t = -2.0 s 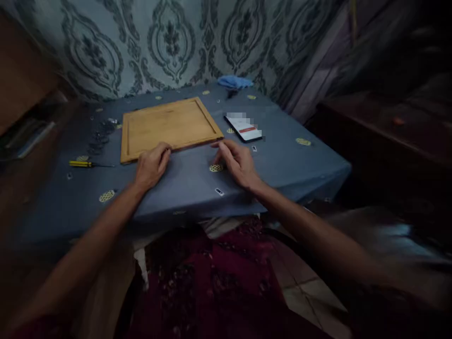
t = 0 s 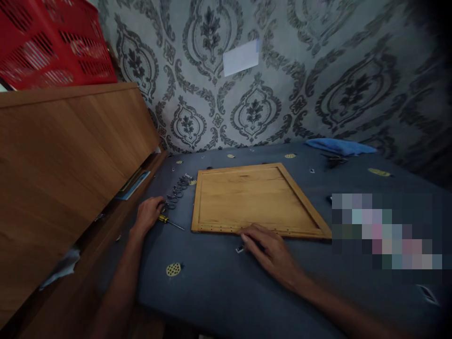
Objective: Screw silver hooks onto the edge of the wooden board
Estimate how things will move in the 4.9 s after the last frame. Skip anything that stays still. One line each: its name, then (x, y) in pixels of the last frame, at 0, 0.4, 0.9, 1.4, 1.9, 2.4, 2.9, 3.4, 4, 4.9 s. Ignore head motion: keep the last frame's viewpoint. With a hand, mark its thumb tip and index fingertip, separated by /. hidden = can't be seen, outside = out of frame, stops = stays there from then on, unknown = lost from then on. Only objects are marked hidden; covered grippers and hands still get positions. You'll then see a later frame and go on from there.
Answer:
silver metal hook: (169, 206) (169, 206) (169, 206) (169, 206) (169, 206) (168, 208) (168, 208) (187, 223) (200, 235) (201, 230)
left hand: (167, 205)/(164, 201) (164, 208)/(164, 212) (164, 209)/(165, 214) (166, 207)/(169, 212) (165, 206)/(166, 211) (162, 207)/(161, 212) (161, 211)/(166, 204) (188, 211)/(190, 217) (204, 225)/(200, 230) (201, 222)/(201, 227)
right hand: (243, 235)/(238, 243) (242, 236)/(238, 242) (242, 236)/(238, 243) (242, 236)/(237, 241) (209, 226)/(204, 224) (171, 211)/(173, 207) (169, 209)/(173, 208) (187, 220)/(188, 232) (209, 259)/(205, 261) (207, 248)/(201, 230)

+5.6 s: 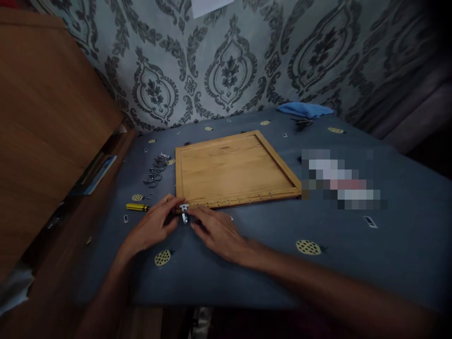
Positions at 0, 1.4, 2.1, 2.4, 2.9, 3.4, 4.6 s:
left hand: (176, 216)/(186, 202) (187, 219)/(189, 206) (192, 223)/(189, 207) stops
right hand: (193, 224)/(183, 213) (193, 225)/(189, 227) (193, 224)/(187, 226) (195, 223)/(189, 224) (201, 222)/(186, 213) (202, 225)/(187, 214) (200, 222)/(192, 218)

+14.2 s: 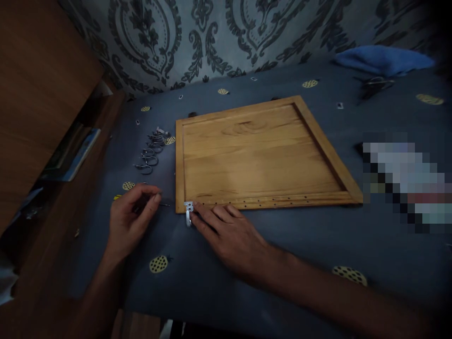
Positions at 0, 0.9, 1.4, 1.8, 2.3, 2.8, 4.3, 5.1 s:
yellow-handled screwdriver: (140, 201) (140, 201) (137, 203) (110, 190) (168, 158) (221, 165) stops
left hand: (160, 195)/(160, 195) (106, 207)/(109, 206) (122, 209)/(129, 200) (107, 202)/(106, 199) (152, 167)/(148, 168) (175, 159)/(179, 155) (195, 227)/(190, 203) (183, 215)/(183, 198)
right hand: (206, 230)/(189, 215) (210, 225)/(188, 215) (209, 224)/(189, 215) (211, 225)/(188, 215) (208, 226)/(188, 215) (209, 225)/(189, 215) (208, 222)/(189, 209) (206, 213)/(202, 205)

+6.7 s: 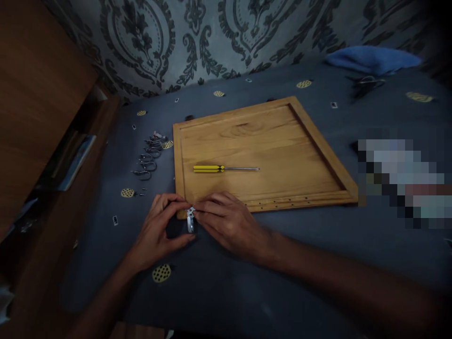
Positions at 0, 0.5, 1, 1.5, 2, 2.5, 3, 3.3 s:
right hand: (196, 217)/(193, 219) (199, 211)/(185, 206) (200, 212)/(181, 201) (204, 211)/(189, 212) (207, 212)/(189, 217) stops

